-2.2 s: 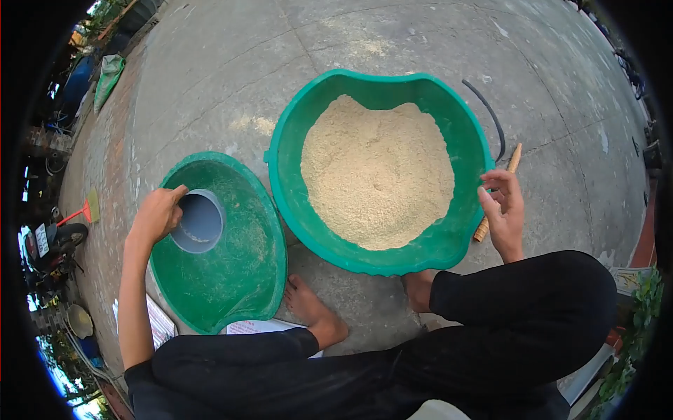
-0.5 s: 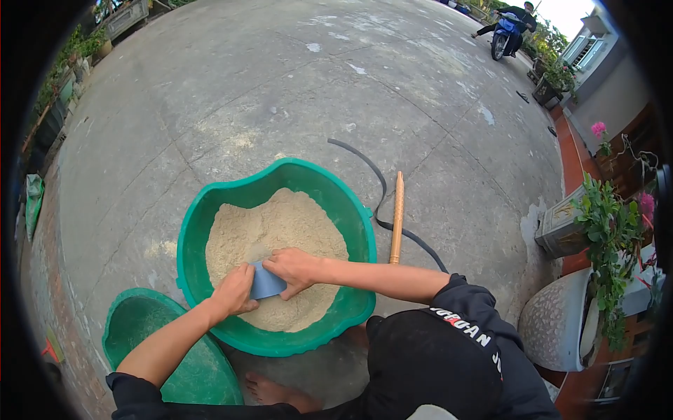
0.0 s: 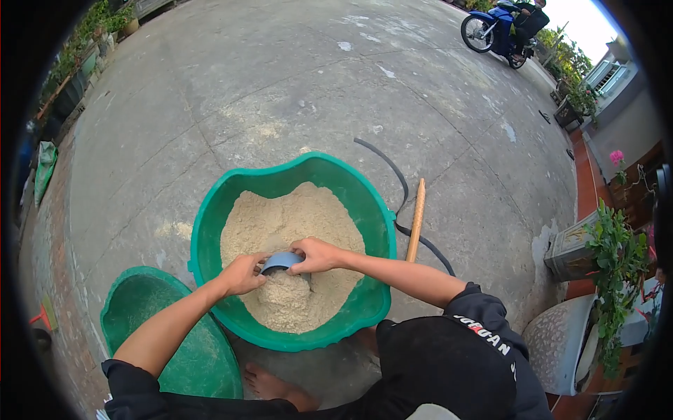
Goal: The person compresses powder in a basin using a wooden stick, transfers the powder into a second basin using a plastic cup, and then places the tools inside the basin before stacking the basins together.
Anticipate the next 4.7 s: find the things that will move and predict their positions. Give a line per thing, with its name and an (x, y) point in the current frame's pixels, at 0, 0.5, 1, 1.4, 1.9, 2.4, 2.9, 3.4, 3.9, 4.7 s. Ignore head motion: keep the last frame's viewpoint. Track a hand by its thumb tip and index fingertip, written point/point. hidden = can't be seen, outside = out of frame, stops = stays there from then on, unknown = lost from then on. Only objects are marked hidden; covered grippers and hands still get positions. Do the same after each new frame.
blue-grey plastic cup: (284, 273) (274, 261) (169, 314) (170, 361) (139, 352) (169, 283) (247, 224) (261, 277) (274, 290) (213, 277)
left hand: (262, 281)/(269, 256) (247, 246)/(254, 249) (144, 310)/(154, 283) (177, 387)/(156, 365) (146, 374)/(131, 367) (153, 307)/(148, 287) (227, 236)/(235, 212) (246, 296)/(248, 263) (255, 292)/(260, 272) (188, 277)/(197, 270)
right hand: (292, 272)/(292, 257) (278, 230)/(279, 247) (164, 296)/(178, 293) (187, 367)/(164, 357) (160, 366)/(148, 363) (200, 298)/(171, 278) (267, 244)/(254, 214) (273, 287)/(263, 260) (278, 279)/(276, 272) (211, 256)/(213, 259)

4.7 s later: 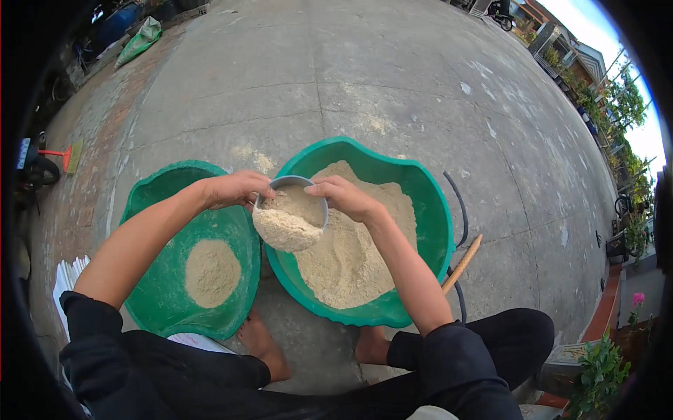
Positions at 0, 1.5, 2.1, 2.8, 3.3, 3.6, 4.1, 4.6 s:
blue-grey plastic cup: (291, 210) (274, 175) (316, 189) (310, 182) (384, 193) (371, 194) (370, 254) (360, 233)
left hand: (271, 196)/(277, 196) (258, 269)/(270, 233) (242, 282)/(245, 242) (270, 223)/(286, 169) (359, 209)/(377, 175) (353, 209)/(367, 179) (351, 268)/(359, 245) (363, 211)/(355, 223)
right hand: (307, 191)/(299, 195) (286, 206)/(283, 169) (316, 208)/(330, 175) (332, 206)/(309, 183) (399, 222)/(389, 193) (382, 215)/(376, 187) (380, 270)/(374, 240) (378, 211)/(371, 210)

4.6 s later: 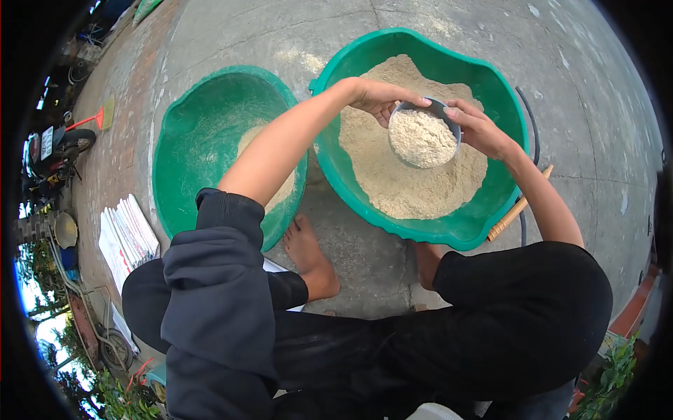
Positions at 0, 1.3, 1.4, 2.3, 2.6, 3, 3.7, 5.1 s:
blue-grey plastic cup: (425, 132) (206, 129) (206, 126) (373, 76) (394, 84) (396, 89) (376, 131) (265, 94)
left hand: (429, 105)/(419, 121) (198, 154)/(190, 118) (198, 151)/(190, 116) (332, 76)/(375, 42) (366, 81)/(406, 63) (378, 84)/(404, 71) (345, 148)/(360, 132) (257, 59)/(273, 73)
right hand: (447, 107)/(438, 107) (224, 148)/(204, 154) (226, 147)/(207, 153) (385, 104)/(372, 44) (397, 109)/(406, 63) (399, 109)/(407, 73) (385, 153)/(370, 119) (264, 49)/(265, 69)

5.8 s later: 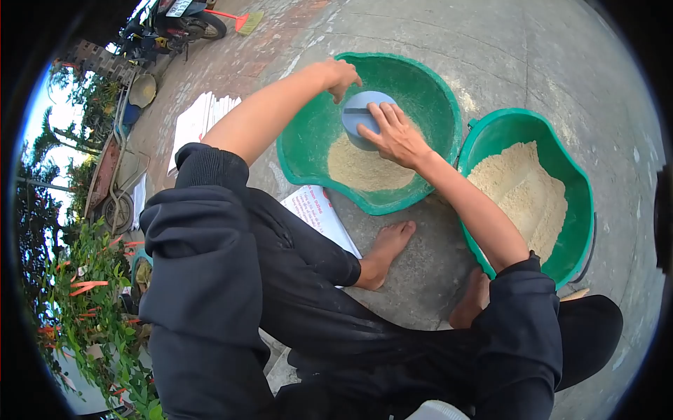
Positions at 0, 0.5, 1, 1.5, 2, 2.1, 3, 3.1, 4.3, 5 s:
blue-grey plastic cup: (368, 120) (482, 85) (563, 182) (559, 212) (558, 219) (562, 212) (558, 220) (553, 223) (483, 207) (498, 195)
large bright green basin: (524, 199) (524, 199) (524, 199) (524, 199) (535, 213) (543, 217) (515, 209) stops
smaller dusty green basin: (369, 134) (369, 134) (369, 134) (364, 119) (367, 112) stops
left hand: (331, 101)/(360, 84) (397, 122)/(402, 119) (412, 131)/(429, 117) (432, 161)/(435, 141) (493, 154)/(493, 125) (513, 152)/(513, 127) (461, 142)/(459, 130) (455, 146)/(458, 125) (461, 146)/(450, 137) (465, 147)/(454, 139)
right hand: (379, 143)/(356, 123) (471, 105)/(501, 74) (562, 215)/(571, 169) (557, 244)/(562, 194) (552, 244)/(560, 200) (556, 239)/(565, 195) (552, 246)/(560, 203) (548, 249)/(552, 207) (484, 220)/(488, 196) (517, 186)/(499, 183)

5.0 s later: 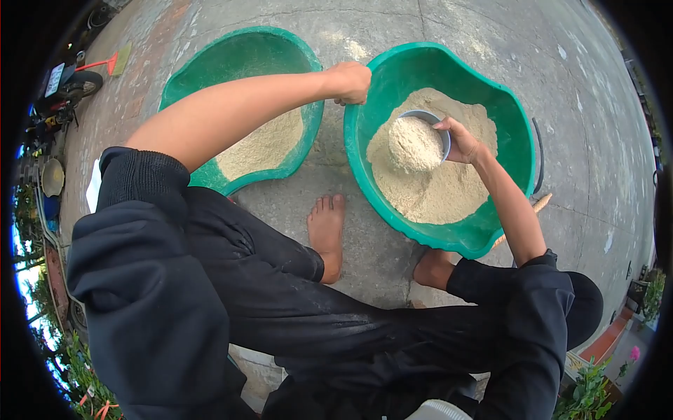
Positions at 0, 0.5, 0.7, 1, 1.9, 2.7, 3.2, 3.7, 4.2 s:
blue-grey plastic cup: (420, 140) (368, 91) (274, 97) (240, 120) (505, 123) (494, 134) (427, 124) (419, 118) (395, 189)
large bright green basin: (439, 150) (441, 151) (441, 151) (441, 151) (441, 151) (435, 163) stops
left hand: (363, 102)/(347, 99) (306, 40)/(316, 37) (243, 48)/(245, 45) (216, 72)/(217, 71) (381, 77)/(391, 56) (365, 86)/(359, 78) (357, 85)/(349, 89) stops
right hand: (438, 124)/(416, 126) (397, 51)/(362, 65) (268, 83)/(286, 74) (254, 145)/(229, 104) (510, 151)/(513, 103) (491, 159)/(504, 118) (426, 151)/(435, 112) (408, 134)/(435, 109) (399, 178)/(394, 170)

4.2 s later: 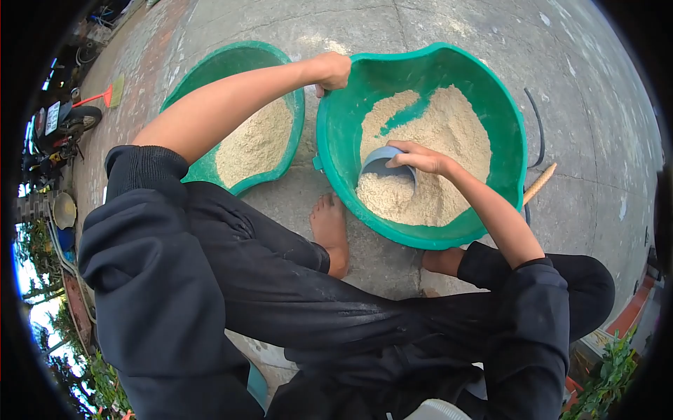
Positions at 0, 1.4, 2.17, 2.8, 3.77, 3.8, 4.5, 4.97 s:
blue-grey plastic cup: (387, 176) (392, 185) (389, 122) (219, 105) (465, 132) (464, 133) (476, 138) (474, 133)
smaller dusty green basin: (231, 119) (231, 119) (231, 119) (226, 132) (230, 119) stops
left hand: (338, 83)/(329, 88) (338, 84)/(328, 89) (335, 82)/(328, 85) (222, 64)/(227, 60) (351, 255)/(398, 254) (339, 268)/(388, 275) (314, 173)/(357, 143) (333, 199)/(350, 158)
right hand: (389, 164)/(385, 158) (395, 158)/(388, 164) (402, 97)/(385, 105) (230, 132)/(205, 100) (492, 157)/(463, 121) (491, 160)/(464, 123) (492, 162)/(473, 121) (492, 158)/(467, 117)

